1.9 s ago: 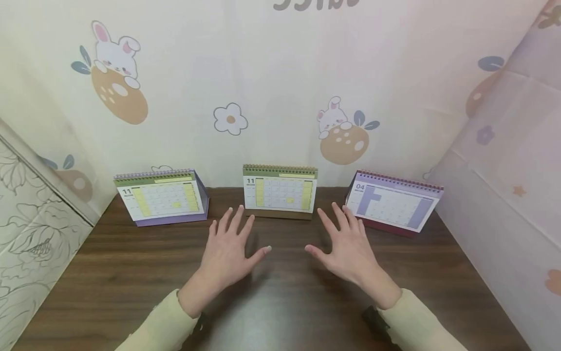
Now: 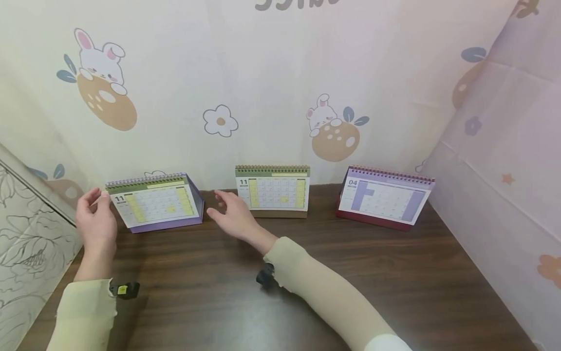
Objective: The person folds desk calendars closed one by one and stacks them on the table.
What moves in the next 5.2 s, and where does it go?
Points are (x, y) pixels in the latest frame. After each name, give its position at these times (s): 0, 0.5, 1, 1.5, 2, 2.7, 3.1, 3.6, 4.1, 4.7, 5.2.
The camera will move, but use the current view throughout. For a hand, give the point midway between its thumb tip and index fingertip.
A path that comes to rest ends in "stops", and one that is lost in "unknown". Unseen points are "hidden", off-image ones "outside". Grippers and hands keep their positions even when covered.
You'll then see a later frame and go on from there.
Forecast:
purple desk calendar: (156, 203) (156, 203) (155, 203) (153, 209) (154, 212) (153, 207) (153, 206) (151, 206) (151, 208) (151, 211) (141, 212)
left hand: (106, 190) (110, 189) (114, 185) (112, 190) (114, 190) (111, 183) (109, 183) (103, 182) (89, 181) (85, 186) unknown
right hand: (218, 200) (204, 188) (196, 184) (193, 189) (194, 189) (187, 179) (185, 179) (182, 181) (181, 187) (182, 196) (184, 199)

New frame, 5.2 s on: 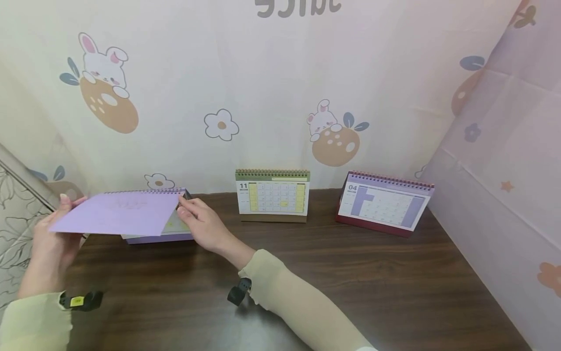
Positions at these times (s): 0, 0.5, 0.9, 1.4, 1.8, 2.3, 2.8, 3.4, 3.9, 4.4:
purple desk calendar: (140, 215) (141, 222) (148, 220) (151, 217) (152, 217) (152, 218) (154, 218) (154, 220) (160, 225) (191, 228)
right hand: (183, 202) (186, 206) (188, 211) (197, 212) (195, 209) (198, 211) (199, 212) (200, 215) (211, 219) (245, 222)

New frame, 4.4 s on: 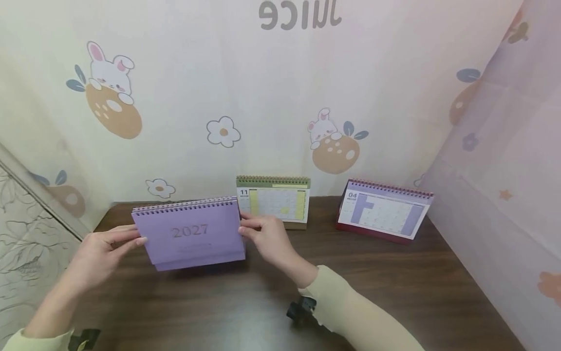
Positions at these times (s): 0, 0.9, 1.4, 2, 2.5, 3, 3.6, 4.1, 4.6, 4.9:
purple desk calendar: (191, 234) (264, 239) (279, 253) (279, 255) (279, 255) (278, 255) (276, 248) (277, 250) (276, 259) (275, 263)
left hand: (152, 240) (228, 239) (246, 253) (245, 264) (245, 266) (245, 273) (243, 267) (241, 267) (242, 267) (243, 262)
right hand: (245, 228) (317, 236) (329, 249) (328, 254) (327, 262) (328, 269) (328, 262) (330, 263) (327, 266) (325, 267)

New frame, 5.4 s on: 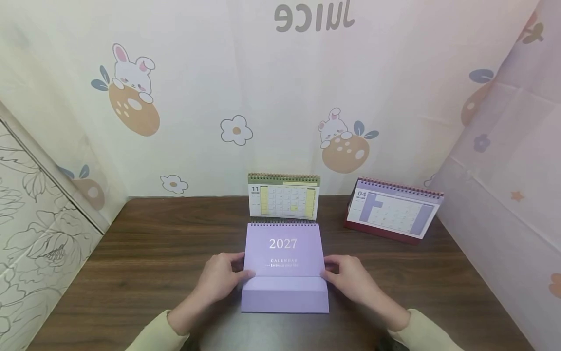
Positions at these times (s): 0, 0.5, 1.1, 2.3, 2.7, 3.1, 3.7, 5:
purple desk calendar: (284, 266) (284, 274) (287, 275) (287, 275) (286, 275) (286, 275) (286, 276) (281, 279)
left hand: (258, 265) (259, 275) (259, 277) (282, 296) (283, 298) (283, 299) (281, 297) (252, 276)
right hand: (331, 271) (331, 273) (332, 274) (315, 295) (313, 299) (313, 301) (314, 299) (326, 277)

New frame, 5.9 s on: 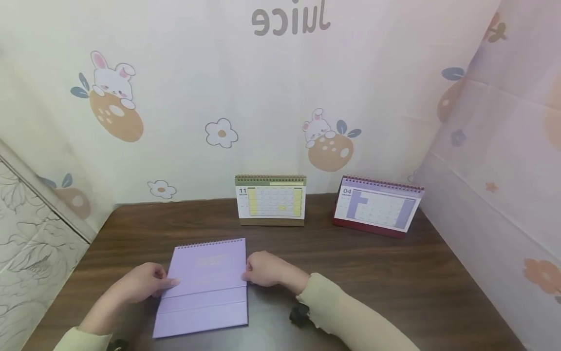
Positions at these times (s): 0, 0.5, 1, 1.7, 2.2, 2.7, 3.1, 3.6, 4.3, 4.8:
purple desk calendar: (205, 286) (175, 285) (169, 284) (160, 284) stops
left hand: (176, 286) (152, 281) (145, 273) (210, 233) (234, 202) (244, 187) (245, 187) (246, 191) (244, 191) (244, 185)
right hand: (256, 280) (225, 281) (218, 280) (263, 246) (318, 212) (318, 194) (315, 192) (315, 196) (318, 197) (320, 190)

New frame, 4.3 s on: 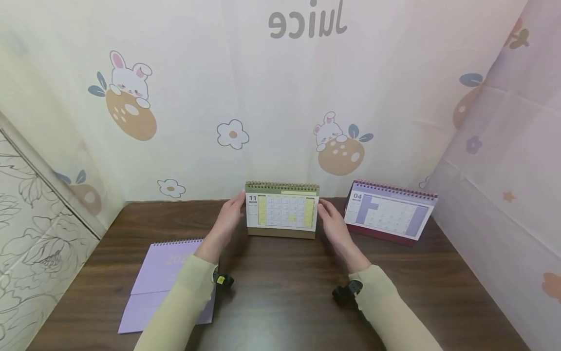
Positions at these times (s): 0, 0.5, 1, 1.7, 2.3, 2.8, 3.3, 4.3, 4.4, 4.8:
left hand: (254, 193) (254, 187) (256, 184) (253, 182) (251, 186) (249, 194) (250, 199) (255, 205) (255, 205) (257, 211)
right hand: (327, 201) (330, 194) (330, 187) (330, 186) (331, 190) (332, 200) (329, 207) stops

